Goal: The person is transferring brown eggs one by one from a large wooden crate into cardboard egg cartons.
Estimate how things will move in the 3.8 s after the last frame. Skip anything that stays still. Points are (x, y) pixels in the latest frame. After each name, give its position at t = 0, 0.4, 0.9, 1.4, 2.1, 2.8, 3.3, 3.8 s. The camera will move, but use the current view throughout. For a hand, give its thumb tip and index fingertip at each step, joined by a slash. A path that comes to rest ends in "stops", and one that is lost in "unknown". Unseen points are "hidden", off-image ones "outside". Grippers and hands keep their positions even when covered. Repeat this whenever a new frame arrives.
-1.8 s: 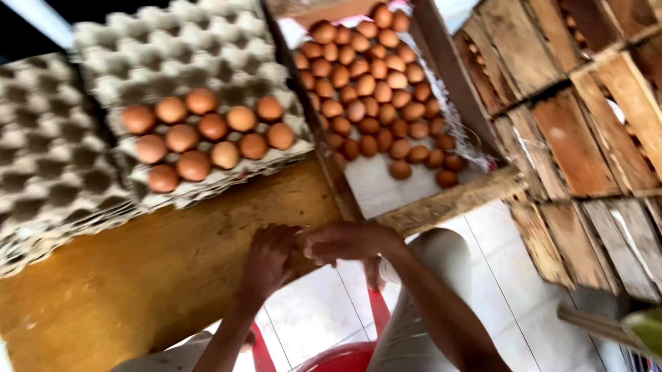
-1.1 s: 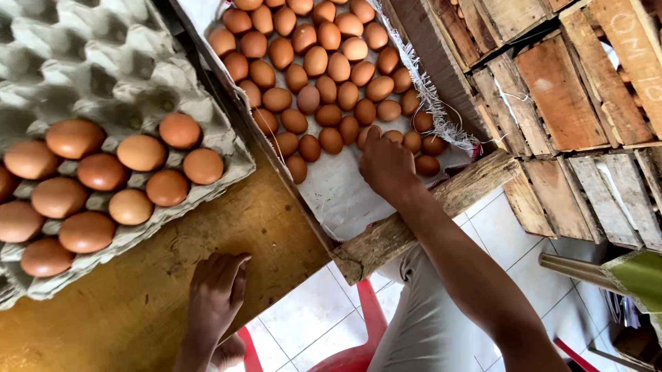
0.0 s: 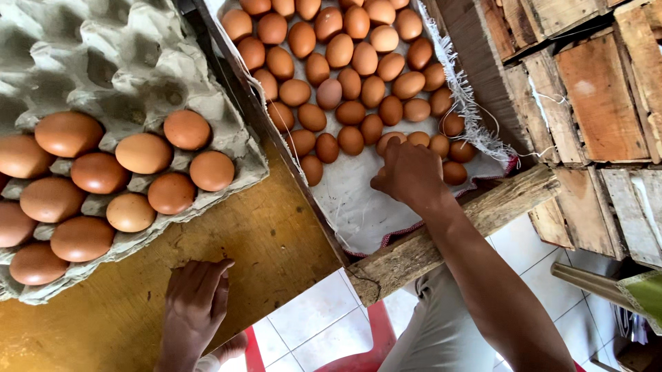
brown egg: hidden (383, 178) (288, 236) (187, 326) (64, 112) (106, 114) (107, 107) (107, 107)
left hand: (219, 277)/(232, 263) (213, 275)/(226, 261) (196, 305)/(200, 275) (186, 358)/(152, 341) (48, 136)/(24, 90) (76, 118)/(88, 92) (132, 334)/(146, 318) (212, 306)/(229, 297)
right hand: (382, 176)/(397, 152) (379, 181)/(394, 163) (289, 231)/(274, 199) (196, 294)/(178, 304) (201, 308)/(198, 320) (198, 327)/(196, 331) (212, 281)/(210, 286) (374, 147)/(376, 150)

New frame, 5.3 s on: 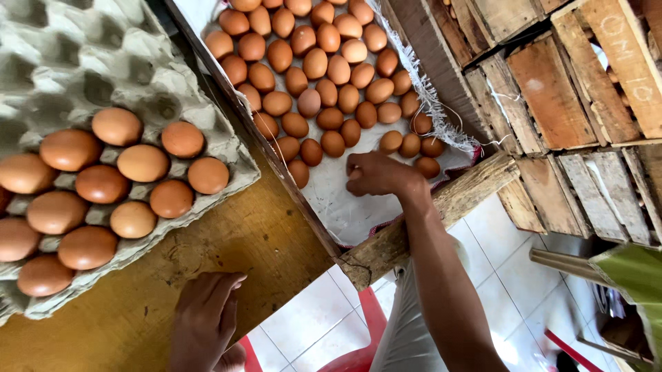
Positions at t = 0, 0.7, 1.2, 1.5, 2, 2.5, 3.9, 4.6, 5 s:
brown egg: (357, 176) (258, 284) (165, 283) (113, 145) (145, 98) (155, 103) stops
left hand: (230, 293)/(245, 277) (278, 304)/(244, 272) (186, 290)/(138, 262) (127, 160)/(107, 122) (138, 111)/(124, 67) (153, 102)/(137, 77) (273, 283)/(283, 274) (283, 284)/(293, 277) (285, 284)/(293, 278)
right hand: (355, 189)/(355, 182) (252, 296)/(243, 272) (245, 232)/(236, 266) (223, 297)/(241, 307) (230, 305)/(246, 296) (240, 304)/(249, 285) (394, 131)/(406, 127) (387, 130)/(397, 120) (380, 133)/(391, 116)

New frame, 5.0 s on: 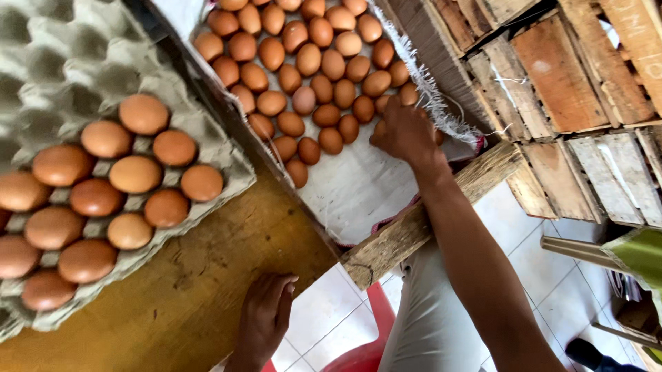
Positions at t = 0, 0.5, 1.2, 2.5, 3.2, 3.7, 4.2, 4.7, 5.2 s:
brown egg: (381, 129) (371, 121) (254, 264) (105, 76) (116, 81) stops
left hand: (289, 287)/(297, 281) (237, 301)/(249, 288) (255, 322)/(229, 290) (120, 81)/(79, 55) (105, 75)/(90, 44) (233, 287)/(243, 277) (265, 284)/(273, 275) (280, 282)/(287, 274) (274, 286)/(283, 278)
right hand: (380, 130)/(391, 112) (361, 132)/(372, 114) (235, 267)/(239, 263) (224, 297)/(225, 308) (225, 308)/(232, 314) (258, 302)/(252, 308) (354, 161)/(344, 171) (404, 145)/(407, 128) (399, 146)/(397, 136)

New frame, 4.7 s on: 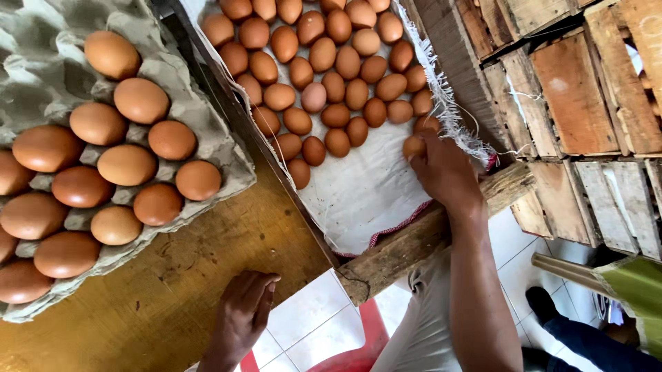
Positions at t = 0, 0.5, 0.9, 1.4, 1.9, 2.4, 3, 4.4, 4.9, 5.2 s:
brown egg: (414, 148) (407, 149) (390, 146) (247, 256) (230, 285) (84, 298) (45, 77) (65, 72) stops
brown egg: (434, 173) (434, 173) (434, 173) (434, 173) (434, 173) (434, 173) (434, 173) (434, 173) (434, 173) (415, 184)
left hand: (271, 287)/(279, 279) (265, 290)/(274, 282) (265, 280)/(273, 270) (239, 310)/(224, 284) (234, 310)/(215, 283) (90, 331)/(26, 306) (30, 85)/outside (213, 288)/(227, 278) (234, 270)/(248, 266) (240, 266)/(253, 263)
right hand: (414, 155)/(418, 137) (407, 154)/(406, 144) (382, 154)/(387, 139) (240, 264)/(229, 244) (221, 298)/(216, 277) (225, 272)/(214, 267) (225, 283)/(224, 260) (264, 254)/(257, 237) (431, 166)/(437, 154) (433, 165)/(433, 159)

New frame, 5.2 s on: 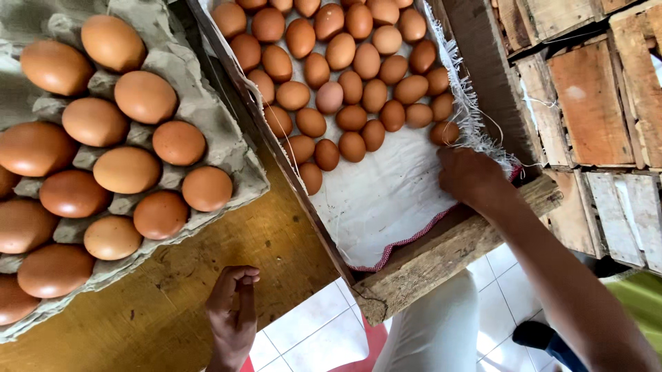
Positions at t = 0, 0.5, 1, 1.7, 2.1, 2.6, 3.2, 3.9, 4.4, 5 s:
brown egg: (430, 194) (393, 220) (334, 262) (244, 321) (228, 314) outside outside outside stops
left hand: (243, 279)/(257, 276) (241, 280)/(256, 276) (254, 332)/(248, 299) (237, 369)/(207, 347) outside/(190, 339) outside outside (139, 358)/(167, 347) (160, 309)/(180, 306) (211, 283)/(222, 283)
right hand: (448, 174)/(446, 167) (436, 185)/(442, 175) (339, 273)/(326, 237) (251, 283)/(236, 287) (239, 278)/(219, 281) (207, 286)/(197, 316) (205, 295)/(202, 311) (198, 320)/(200, 320) (403, 163)/(392, 162) (455, 153)/(456, 151)

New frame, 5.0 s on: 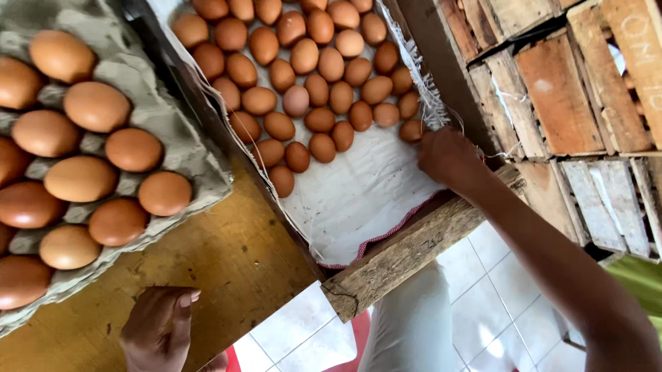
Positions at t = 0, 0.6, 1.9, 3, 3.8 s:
brown egg: hidden (418, 158) outside outside outside
left hand: (183, 297)/(196, 296) (198, 296)/(208, 294) outside outside outside
right hand: (429, 152)/(431, 150) (412, 166)/(416, 137) (188, 297)/(159, 325) (183, 322)/(189, 324) (173, 337)/(184, 330)

